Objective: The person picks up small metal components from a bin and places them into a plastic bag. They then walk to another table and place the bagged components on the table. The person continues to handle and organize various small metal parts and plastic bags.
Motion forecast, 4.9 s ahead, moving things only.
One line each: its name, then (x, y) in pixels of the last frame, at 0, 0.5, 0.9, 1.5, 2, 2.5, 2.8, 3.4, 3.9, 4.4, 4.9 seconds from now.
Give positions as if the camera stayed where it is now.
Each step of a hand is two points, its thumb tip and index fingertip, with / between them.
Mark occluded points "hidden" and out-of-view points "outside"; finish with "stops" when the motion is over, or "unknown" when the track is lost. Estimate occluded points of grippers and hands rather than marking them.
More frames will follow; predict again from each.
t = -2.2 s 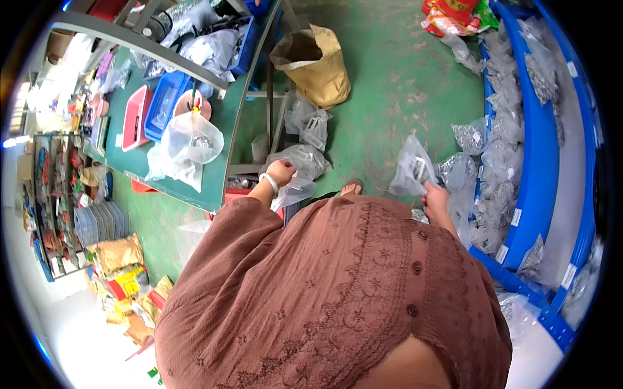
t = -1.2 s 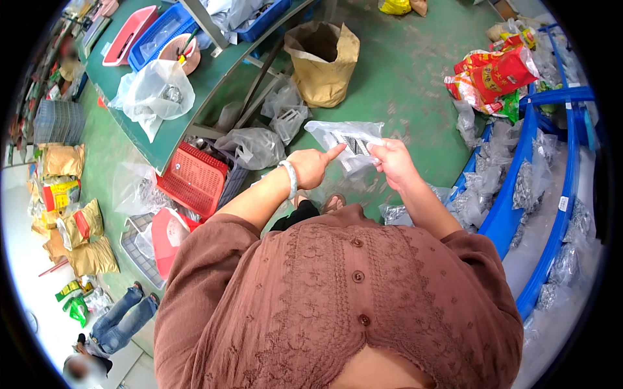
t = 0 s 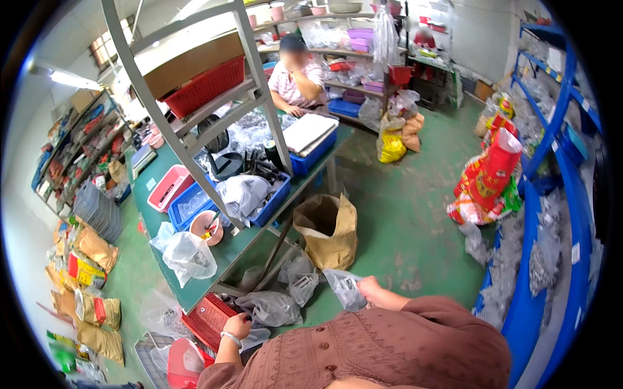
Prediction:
small clear bag of metal parts: (347, 288) (375, 267) (386, 269) (383, 275) (385, 276) (386, 276) (385, 277) (385, 276) (383, 279) (382, 278) (361, 282)
empty clear plastic bag: (253, 339) (271, 352) (274, 343) (275, 346) (276, 349) (278, 352) (278, 353) (277, 353) (277, 353) (282, 365) outside
left hand: (251, 324)/(248, 317) (262, 338)/(256, 336) (265, 329)/(260, 327) (268, 334)/(262, 332) (271, 335)/(265, 333) (274, 337)/(268, 335) (273, 338)/(267, 336) (273, 338)/(268, 336) (273, 337)/(267, 335) (271, 343)/(267, 342) (278, 370)/(274, 369)
right hand: (357, 286)/(359, 288) (383, 270)/(381, 271) (394, 270)/(394, 270) (394, 277)/(393, 278) (397, 278)/(396, 279) (398, 278)/(397, 280) (396, 278)/(396, 280) (395, 278)/(395, 280) (396, 284)/(395, 284) (398, 283)/(398, 283) (369, 281)/(370, 280)

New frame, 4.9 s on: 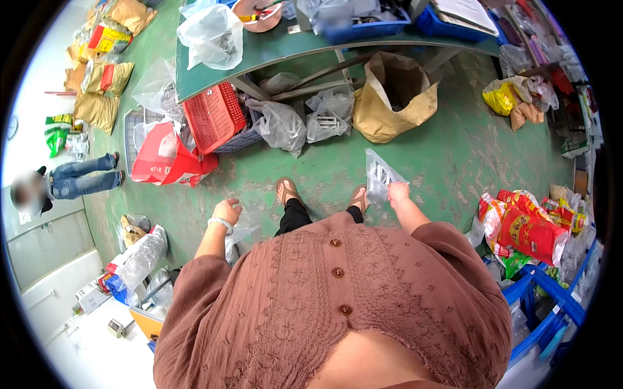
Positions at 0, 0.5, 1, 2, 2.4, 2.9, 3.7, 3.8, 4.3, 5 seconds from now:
small clear bag of metal parts: (381, 177) (323, 127) (298, 127) hidden hidden hidden hidden hidden hidden hidden
empty clear plastic bag: (238, 239) (241, 252) (244, 256) (247, 264) (248, 259) (250, 263) (254, 263) (253, 259) (262, 160) (430, 161)
left hand: (239, 209)/(236, 203) (232, 234)/(230, 231) (230, 248)/(229, 246) (237, 250)/(236, 249) (238, 248)/(237, 246) (242, 252)/(242, 252) (245, 251)/(245, 251) (241, 246)/(240, 246) (234, 152)/(245, 149) (405, 164)/(403, 166)
right hand: (388, 184)/(390, 184) (334, 137)/(336, 137) (307, 126)/(310, 127) (301, 99)/(302, 101) (310, 107)/(312, 107) (317, 121)/(318, 122) (308, 109)/(318, 112) (311, 117)/(322, 119) (303, 150)/(298, 157) (455, 165)/(456, 163)

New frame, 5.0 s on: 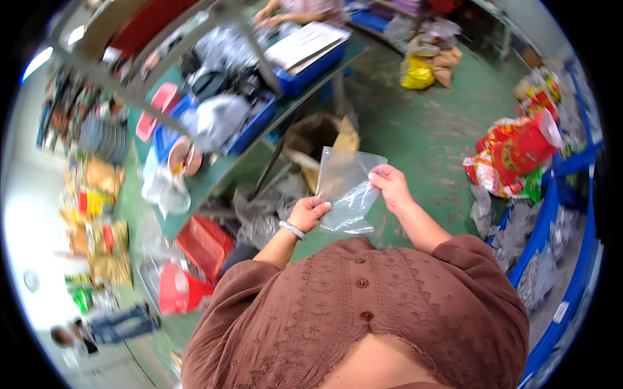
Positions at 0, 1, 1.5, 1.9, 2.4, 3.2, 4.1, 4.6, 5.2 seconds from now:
empty clear plastic bag: (348, 190) (442, 41) (394, 3) outside outside outside outside outside outside
left hand: (330, 206)/(330, 208) (428, 42)/(427, 46) (388, 6)/(389, 11) outside outside outside outside outside outside
right hand: (371, 176)/(370, 174) (454, 57)/(455, 61) outside outside outside outside outside outside outside

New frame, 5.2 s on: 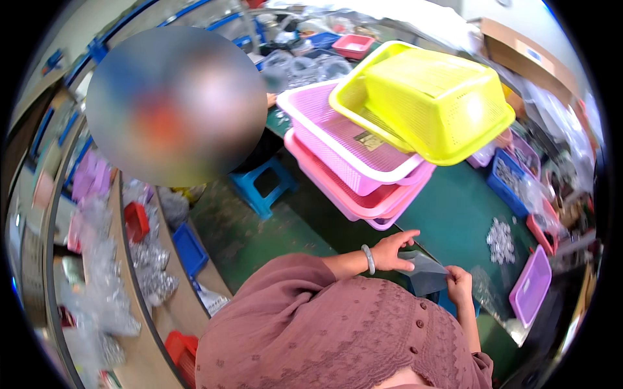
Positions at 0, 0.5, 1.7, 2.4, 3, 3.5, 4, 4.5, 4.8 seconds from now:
empty clear plastic bag: (425, 271) (409, 268) (460, 235) (542, 213) (518, 182) (522, 173) (496, 174) (491, 161) (481, 166)
left hand: (409, 268)/(418, 232) (390, 252)/(389, 250) (379, 247)/(380, 242) (373, 246)/(371, 242) (383, 243)/(380, 240) (381, 250)/(376, 248) (378, 250)/(372, 246) (372, 256)/(367, 253) (376, 255)/(369, 252)
right hand: (449, 276)/(446, 271) (434, 257)/(432, 253) (476, 256)/(475, 257) (538, 230)/(538, 230) (526, 194)/(523, 193) (516, 188)/(517, 185) (483, 191)/(485, 191) (479, 168)/(482, 170) (466, 179)/(470, 191)

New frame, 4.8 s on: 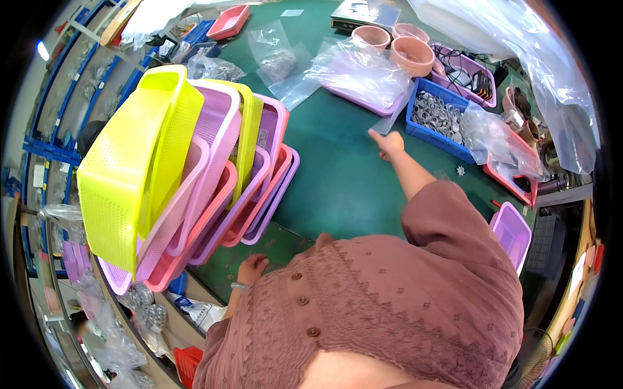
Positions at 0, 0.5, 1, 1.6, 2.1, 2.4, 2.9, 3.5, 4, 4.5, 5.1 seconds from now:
flat clear plastic bag: (295, 85) (295, 85) (292, 85) (345, 72) (351, 84) (358, 75) (352, 77) (360, 75) stops
left hand: (265, 261)/(263, 257) (261, 283)/(257, 279) (268, 307)/(265, 306) (264, 270)/(261, 266) (265, 275)/(260, 272) (268, 286)/(263, 283) (265, 276)/(260, 271) (310, 233)/(298, 241) (385, 305)/(410, 277) (294, 266)/(293, 260) (318, 288)/(315, 279)
right hand: (371, 134)/(384, 145) (314, 125)/(307, 113) (301, 106)/(299, 105) (389, 75)/(387, 73) (374, 90)/(370, 68) (366, 95)/(368, 80) (368, 90)/(371, 79) (493, 212)/(494, 214) (426, 266)/(407, 237) (390, 319)/(390, 318) (431, 280)/(432, 274)

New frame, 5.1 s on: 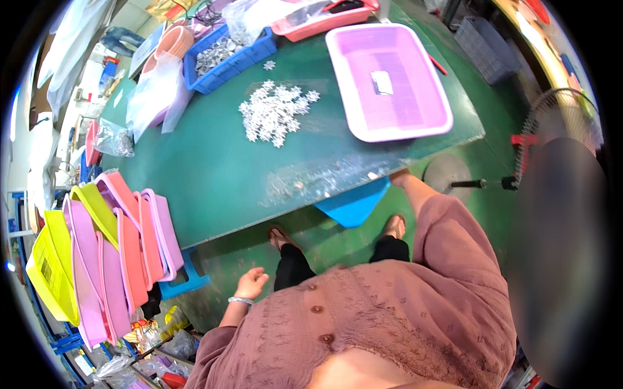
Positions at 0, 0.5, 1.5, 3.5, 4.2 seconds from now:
blue plastic stool: (352, 204) (348, 220) (336, 232) (318, 212) hidden
left hand: (266, 276)/(262, 270) (241, 270)/(239, 266) (220, 211)/(203, 199) (193, 212)/(178, 207) (190, 212)/(176, 207)
right hand: (387, 174)/(385, 167) (387, 212)/(390, 213) (353, 210)/(354, 204) (498, 172)/(496, 179) (486, 157)/(483, 162)

